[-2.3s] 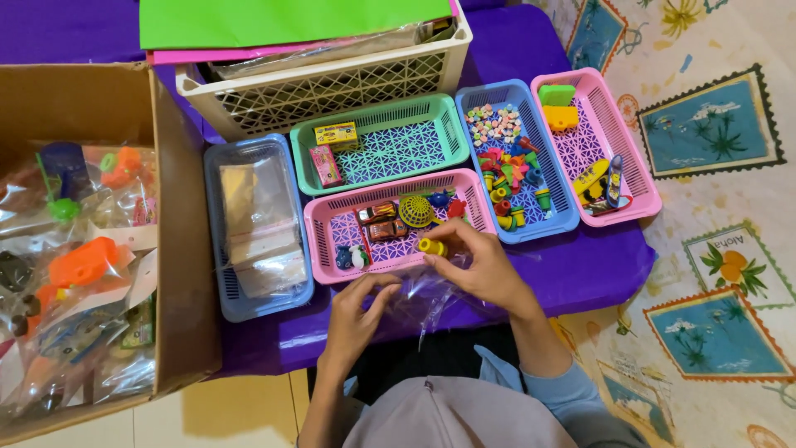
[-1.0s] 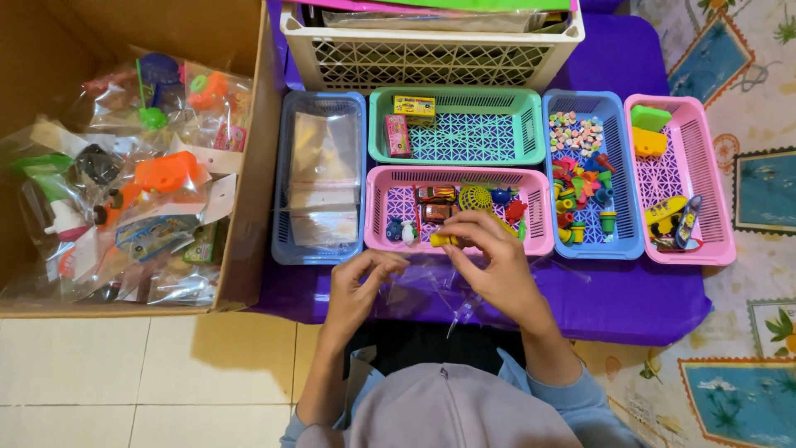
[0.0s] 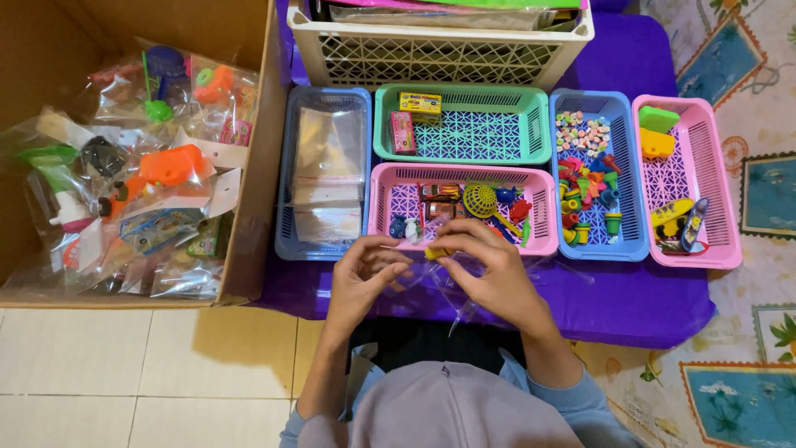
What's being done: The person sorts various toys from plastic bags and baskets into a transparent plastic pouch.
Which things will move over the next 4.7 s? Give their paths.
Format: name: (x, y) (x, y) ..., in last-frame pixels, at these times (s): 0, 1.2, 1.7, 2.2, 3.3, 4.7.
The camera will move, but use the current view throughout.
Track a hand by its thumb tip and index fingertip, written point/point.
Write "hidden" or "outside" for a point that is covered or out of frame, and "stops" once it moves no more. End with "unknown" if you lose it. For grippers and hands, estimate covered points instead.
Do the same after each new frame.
yellow toy stamp with dark stripe: (437, 253) (418, 268) (412, 283) (402, 276) (407, 266) (413, 257)
left hand: (404, 265)/(396, 241) (409, 264)/(416, 237) (405, 256)/(419, 242) (405, 257)/(413, 233) (418, 266)/(425, 234) (405, 254)/(415, 231)
right hand: (439, 257)/(428, 245) (433, 275)/(431, 265) (424, 288)/(423, 270) (423, 292)/(418, 277) (422, 280)/(421, 271) (420, 271)/(414, 253)

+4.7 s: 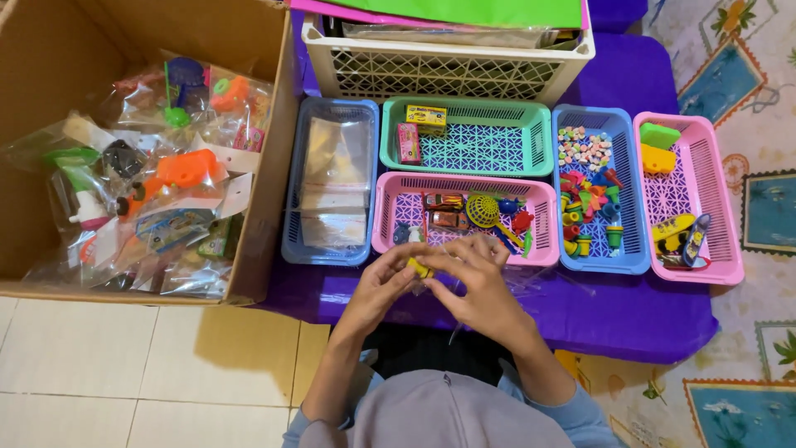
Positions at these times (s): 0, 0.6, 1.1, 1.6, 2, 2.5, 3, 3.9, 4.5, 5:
clear plastic pouch: (442, 281) (441, 281) (438, 269) (442, 268) (454, 267) (475, 271) (487, 260) (515, 258) (508, 251) (509, 252)
yellow toy stamp with dark stripe: (420, 268) (412, 267) (397, 264) (401, 262) (410, 261) (429, 265) (440, 253) (488, 245) (478, 236) (473, 237)
yellow toy stamp with red top: (572, 218) (572, 218) (572, 218) (572, 218) (572, 218) (572, 218) (572, 218) (575, 216) (606, 209) (654, 216)
left hand: (412, 264)/(423, 242) (404, 258)/(416, 239) (385, 255)/(400, 237) (384, 251)/(402, 235) (395, 251)/(412, 238) (418, 250)/(434, 241) (430, 238)/(444, 233) (464, 227)/(487, 223) (453, 221)/(479, 214) (448, 220)/(475, 214)
right hand: (427, 282)/(421, 264) (445, 263)/(441, 248) (448, 263)/(443, 237) (449, 264)/(443, 241) (477, 251)/(469, 237) (533, 239)/(523, 227) (607, 217)/(601, 205) (576, 222)/(575, 208) (617, 208)/(613, 195) (658, 219)/(661, 212)

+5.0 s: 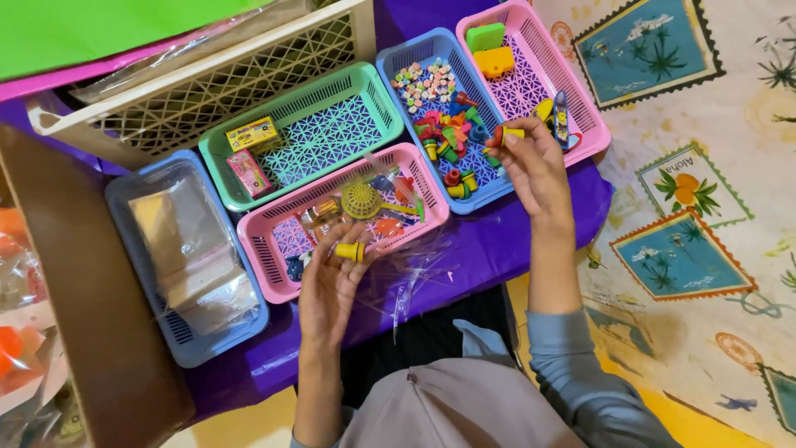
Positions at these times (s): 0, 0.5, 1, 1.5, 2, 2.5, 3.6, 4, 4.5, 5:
clear plastic pouch: (392, 246) (394, 246) (392, 247) (394, 249) (391, 249) (374, 254) (367, 259) stops
yellow toy stamp with dark stripe: (351, 251) (351, 250) (348, 253) (350, 256) (345, 258) (327, 267) (319, 273) (315, 272) stops
yellow toy stamp with red top: (507, 134) (514, 137) (509, 154) (491, 173) (473, 193) (444, 184) (419, 198) (420, 204) (419, 203) (423, 208)
left hand: (314, 252)/(342, 225) (317, 253)/(344, 226) (316, 256)/(342, 228) (319, 258)/(343, 229) (316, 262)/(339, 232) (296, 272)/(317, 242) (290, 277)/(309, 245) (286, 278)/(306, 246) stops
right hand: (510, 138)/(510, 128) (507, 141)/(507, 126) (512, 149)/(514, 137) (497, 162)/(487, 152) (471, 186)/(461, 179) (428, 191)/(419, 180) (414, 201)/(394, 194) (408, 210)/(395, 209) (429, 191)/(410, 204) (428, 196)/(412, 210)

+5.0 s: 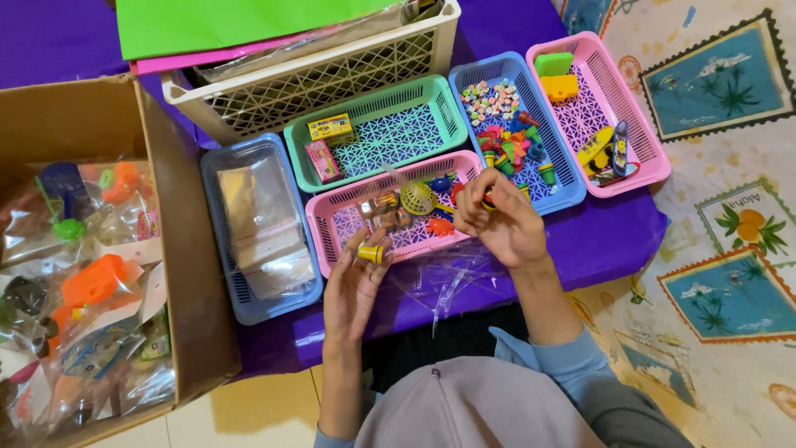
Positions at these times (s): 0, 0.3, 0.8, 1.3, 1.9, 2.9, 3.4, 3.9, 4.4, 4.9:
clear plastic pouch: (420, 249) (419, 249) (414, 251) (412, 251) (414, 252) (416, 252) (420, 253) (406, 257) (419, 282) (418, 294)
yellow toy stamp with dark stripe: (371, 253) (369, 253) (364, 256) (364, 256) (366, 256) (368, 258) (370, 258) (341, 259) (366, 279) (367, 295)
yellow toy stamp with red top: (488, 203) (477, 207) (460, 214) (467, 218) (474, 223) (467, 208) (465, 201) (464, 211) (444, 230) (439, 242)
left hand: (349, 257)/(365, 231) (347, 257)/(364, 231) (341, 259)/(358, 234) (340, 259)/(358, 235) (341, 258)/(359, 235) (344, 259)/(362, 235) (347, 259)/(364, 235) (320, 264)/(331, 236) (355, 280)/(354, 247) (361, 294)/(362, 258)
right hand: (497, 189)/(479, 202) (484, 199)/(475, 207) (457, 201)/(442, 190) (452, 217)/(449, 201) (469, 198)/(459, 197) (482, 199)/(471, 214) (468, 209)/(463, 177) (464, 224)/(466, 200) (451, 237)/(456, 213) (440, 246)/(438, 230)

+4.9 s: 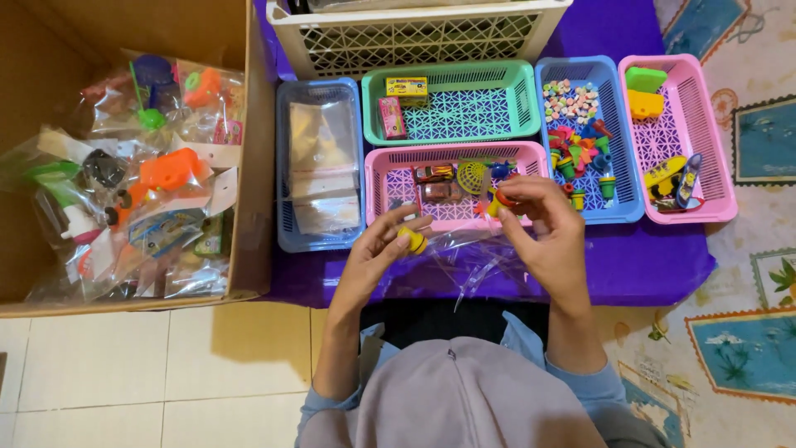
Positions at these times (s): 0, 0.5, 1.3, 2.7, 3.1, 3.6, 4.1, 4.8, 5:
clear plastic pouch: (460, 251) (467, 259) (472, 264) (460, 259) stops
yellow toy stamp with dark stripe: (412, 240) (428, 254) (435, 260) (428, 258) (429, 263) (430, 260) (435, 262) stops
yellow toy stamp with red top: (500, 203) (479, 233) (454, 242) (438, 235) (428, 242) (427, 236) (429, 240) (434, 240) (435, 242)
left hand: (407, 236)/(415, 205) (423, 248)/(433, 218) (428, 245)/(439, 220) (432, 246)/(437, 225) (433, 249)/(437, 229) (434, 246)/(437, 232) (440, 248)/(441, 230) (435, 243)/(440, 227) (437, 243)/(443, 228)
right hand: (499, 207)/(503, 190) (482, 240)/(499, 236) (491, 250)/(463, 241) (467, 269)/(446, 234) (450, 268)/(432, 240) (457, 264)/(439, 241) (461, 264)/(442, 243) stops

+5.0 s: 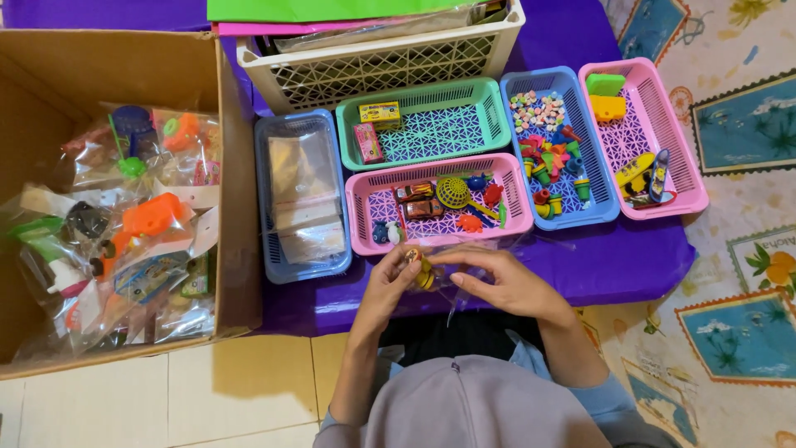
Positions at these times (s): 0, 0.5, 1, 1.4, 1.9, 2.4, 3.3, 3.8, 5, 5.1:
clear plastic pouch: (448, 273) (445, 265) (444, 254) (450, 261) (448, 260) (428, 265) (426, 264) (433, 268) (444, 268) (442, 270)
yellow toy stamp with dark stripe: (424, 280) (415, 275) (407, 256) (444, 259) (452, 258) (427, 269) (421, 272) (432, 277) (437, 270) (438, 273)
yellow toy stamp with red top: (419, 260) (407, 255) (395, 247) (435, 251) (441, 249) (413, 265) (407, 269) (417, 274) stops
left hand: (422, 260)/(427, 245) (409, 255)/(414, 244) (395, 250)/(397, 232) (426, 259)/(427, 238) (412, 234)/(418, 234) (374, 239)/(389, 233) (373, 241)/(388, 235) (388, 244)/(402, 240) (404, 244)/(408, 228) (409, 246)/(412, 227)
right hand: (450, 277)/(428, 262) (459, 255)/(443, 218) (465, 245)/(486, 187) (445, 259)/(450, 220) (459, 257)/(458, 221) (435, 264)/(430, 238) (432, 277)/(438, 272) (440, 270)/(447, 276) (471, 245)/(469, 244) (454, 255)/(450, 253)

